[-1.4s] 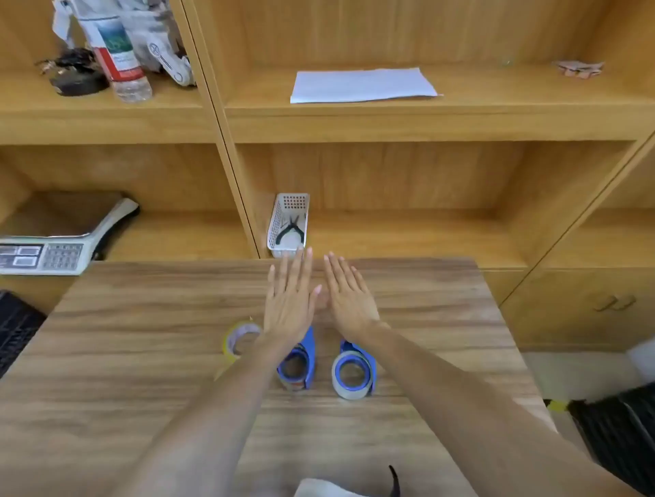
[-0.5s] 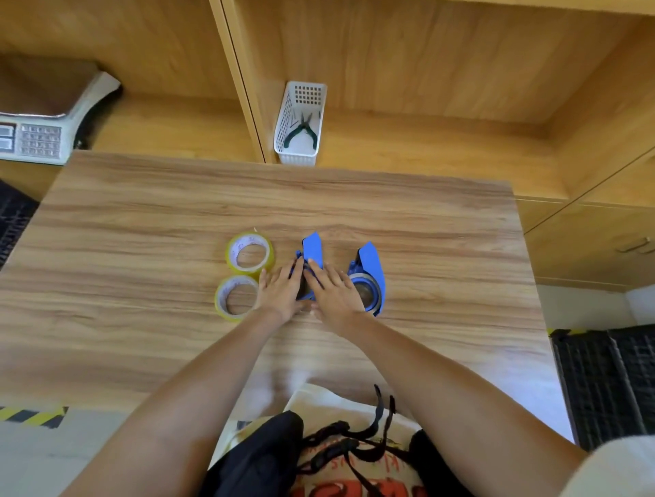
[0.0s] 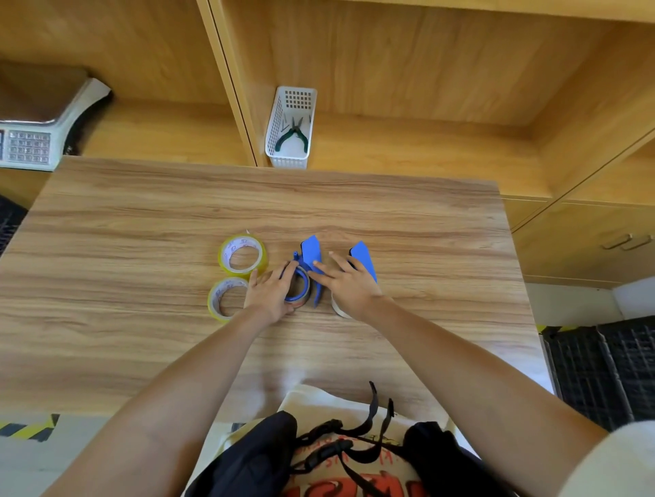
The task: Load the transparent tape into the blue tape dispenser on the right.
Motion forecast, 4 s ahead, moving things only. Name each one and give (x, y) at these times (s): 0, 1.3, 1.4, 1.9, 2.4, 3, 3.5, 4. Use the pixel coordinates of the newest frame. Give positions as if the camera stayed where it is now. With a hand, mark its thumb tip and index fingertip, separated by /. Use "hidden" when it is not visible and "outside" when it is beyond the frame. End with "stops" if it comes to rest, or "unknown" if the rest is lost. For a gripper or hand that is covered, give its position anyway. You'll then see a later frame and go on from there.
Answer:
blue tape dispenser: (307, 270) (301, 282) (302, 281) (307, 271) stops
blue tape dispenser: (362, 263) (362, 263) (362, 263) (362, 280) (365, 276) (367, 273) (370, 276) (371, 281)
thin transparent tape roll: (294, 287) (254, 358) (256, 357) (265, 362) stops
transparent tape roll: (346, 301) (346, 301) (346, 301) (346, 301) (354, 295) (358, 295) (359, 297) (276, 328)
left hand: (293, 307)/(293, 259) (269, 379)/(252, 330) (271, 377)/(255, 325) (342, 295)/(336, 261) (357, 316)/(344, 264) (360, 316)/(353, 265) (356, 327)/(355, 268) (283, 359)/(266, 304)
right hand: (339, 288)/(310, 267) (329, 290)/(312, 280) (335, 287)/(315, 276) (374, 293)/(363, 252) (371, 285)/(371, 250) (392, 284)/(373, 243) (383, 271)/(358, 233) (335, 297)/(295, 265)

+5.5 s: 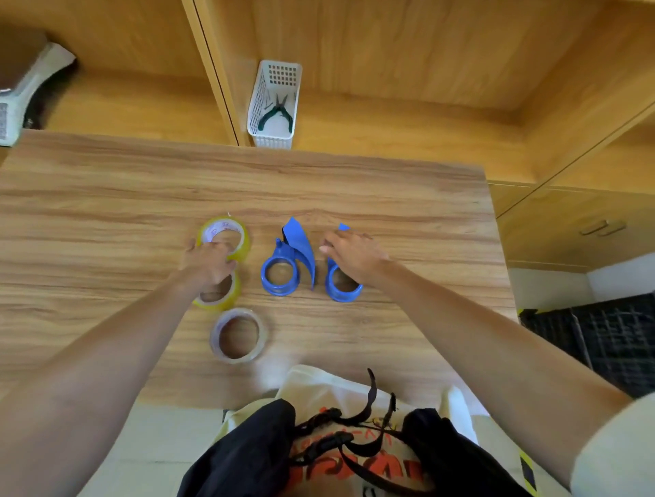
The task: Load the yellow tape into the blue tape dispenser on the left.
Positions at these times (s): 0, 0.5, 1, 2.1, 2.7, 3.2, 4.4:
blue tape dispenser: (345, 268) (346, 269) (345, 269) (356, 261) stops
yellow tape roll: (224, 238) (226, 237) (273, 264) (286, 271) stops
yellow tape roll: (216, 288) (216, 288) (216, 288) (216, 288) (216, 288) (218, 290) (331, 253)
left hand: (233, 259)/(224, 251) (231, 256)/(231, 245) (290, 280)/(279, 272) (296, 269)/(273, 267) (272, 263)/(256, 270) (225, 271)/(231, 266) (342, 231)/(341, 224)
right hand: (324, 246)/(327, 243) (337, 241)/(325, 244) (333, 255)/(323, 265) (319, 258)/(311, 233) (321, 268)/(318, 255) (321, 275)/(309, 232) (344, 245)/(354, 250)

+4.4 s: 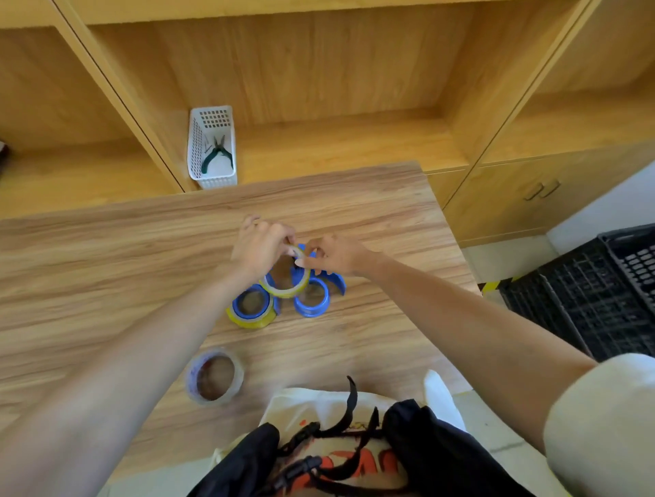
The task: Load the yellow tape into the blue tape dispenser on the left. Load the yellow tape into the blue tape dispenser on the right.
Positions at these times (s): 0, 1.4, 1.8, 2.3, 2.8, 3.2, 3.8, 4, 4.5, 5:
blue tape dispenser: (256, 296) (256, 296) (256, 296) (256, 296) (255, 282) (252, 281) (257, 262) (258, 254) (260, 268) (256, 273)
yellow tape roll: (252, 305) (252, 305) (252, 305) (252, 305) (253, 304) (252, 301) (254, 282) (255, 273) (256, 287) (259, 293)
yellow tape roll: (286, 273) (312, 294) stops
left hand: (293, 249)/(291, 243) (301, 278)/(309, 271) (296, 315)/(310, 280) (295, 305)/(304, 294) (252, 277)/(250, 257) (245, 303)/(235, 303) (248, 274)/(237, 263) (234, 261)/(237, 251) (253, 273)/(263, 271) (262, 276)/(268, 279)
right hand: (296, 262)/(309, 265) (331, 267)/(337, 271) (343, 270)/(336, 256) (343, 269)/(330, 260) (307, 266)/(291, 246) (265, 291)/(269, 260) (274, 275)/(286, 248) (271, 269)/(283, 250) (276, 266)/(279, 247) (269, 258)/(273, 260)

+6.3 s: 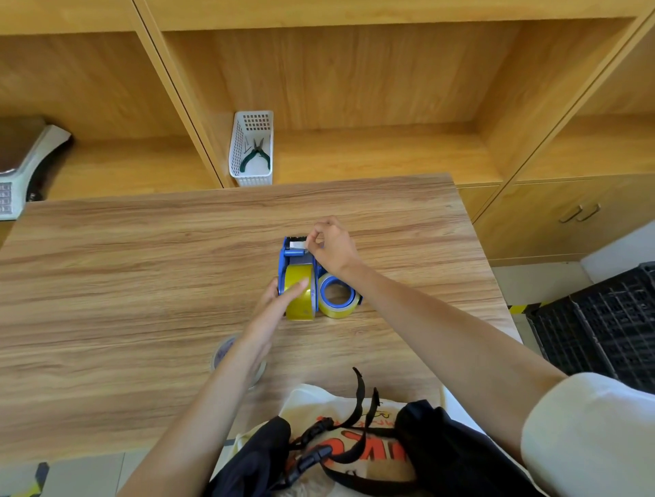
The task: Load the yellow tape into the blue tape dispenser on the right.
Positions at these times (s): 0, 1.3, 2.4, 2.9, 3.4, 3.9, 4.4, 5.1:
blue tape dispenser: (299, 270) (295, 269) (289, 260) (280, 265) (268, 273) (267, 275) (272, 276) (266, 274)
yellow tape roll: (299, 291) (285, 291) (280, 276) (268, 277) (260, 288) (260, 292) (265, 296) (251, 295)
left hand: (305, 276)/(294, 271) (276, 266)/(286, 275) (268, 259)/(276, 271) (255, 264)/(265, 273) (254, 294)/(250, 283) (255, 295)/(246, 284) (267, 286)/(272, 260) (288, 295)/(292, 269)
right hand: (311, 243)/(310, 247) (318, 235)/(318, 243) (311, 244)/(303, 242) (280, 274)/(293, 250) (276, 277)/(282, 264) (266, 278)/(277, 266) (306, 264)/(296, 247) (350, 288)/(325, 243)

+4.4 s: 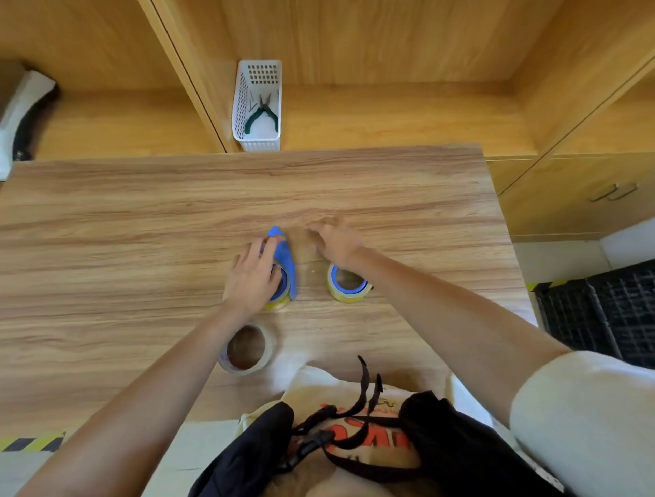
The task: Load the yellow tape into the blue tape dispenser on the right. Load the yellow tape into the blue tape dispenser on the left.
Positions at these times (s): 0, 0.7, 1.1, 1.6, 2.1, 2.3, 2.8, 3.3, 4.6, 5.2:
blue tape dispenser: (350, 274) (340, 263) (327, 236) (312, 231) (317, 231) (319, 233) (324, 231) (321, 234) (325, 244) (334, 246)
yellow tape roll: (273, 288) (258, 283) (264, 287) stops
yellow tape roll: (350, 281) (344, 283) (320, 260) (305, 254) (311, 254) (312, 256) (318, 252) (315, 255) (317, 261) (323, 265)
left hand: (275, 269)/(281, 241) (297, 281)/(303, 252) (300, 248)/(299, 245) (307, 241)/(305, 242) (318, 242)/(309, 239) (320, 241)/(315, 239) (324, 247)/(312, 233) (318, 230)/(315, 237) (320, 230)/(317, 245) (324, 232)/(326, 246)
right hand: (317, 246)/(306, 225) (364, 273)/(339, 223) (335, 253)/(342, 218) (328, 225)/(322, 225) (323, 224)/(322, 229) (325, 226)/(325, 230) (335, 220)/(333, 223) (334, 221)/(334, 225) (343, 211)/(348, 222) (359, 198)/(360, 213)

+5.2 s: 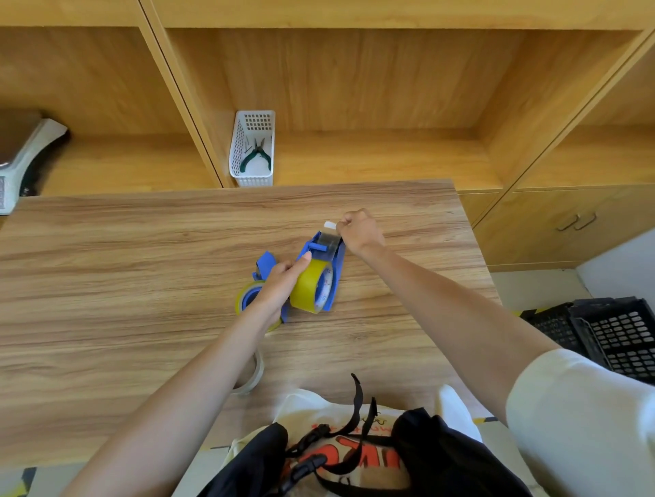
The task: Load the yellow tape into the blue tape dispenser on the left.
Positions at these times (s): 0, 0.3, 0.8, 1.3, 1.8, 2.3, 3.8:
blue tape dispenser: (322, 267) (332, 273) (322, 271) (320, 265) (326, 262) (337, 264) (328, 283)
yellow tape roll: (312, 285) (317, 287) (302, 287) (305, 280) (315, 277) (328, 282) (325, 301)
left hand: (312, 252)/(314, 266) (305, 268)/(317, 270) (298, 252)/(309, 264) (304, 250)/(308, 264) (314, 247)/(321, 256) (335, 277)/(316, 268) (313, 297)/(309, 255)
right hand: (343, 223)/(345, 236) (360, 215)/(358, 223) (346, 251)/(349, 253) (346, 237)/(338, 237) (327, 247)/(338, 219) (333, 249)/(350, 221) (334, 273)/(337, 257)

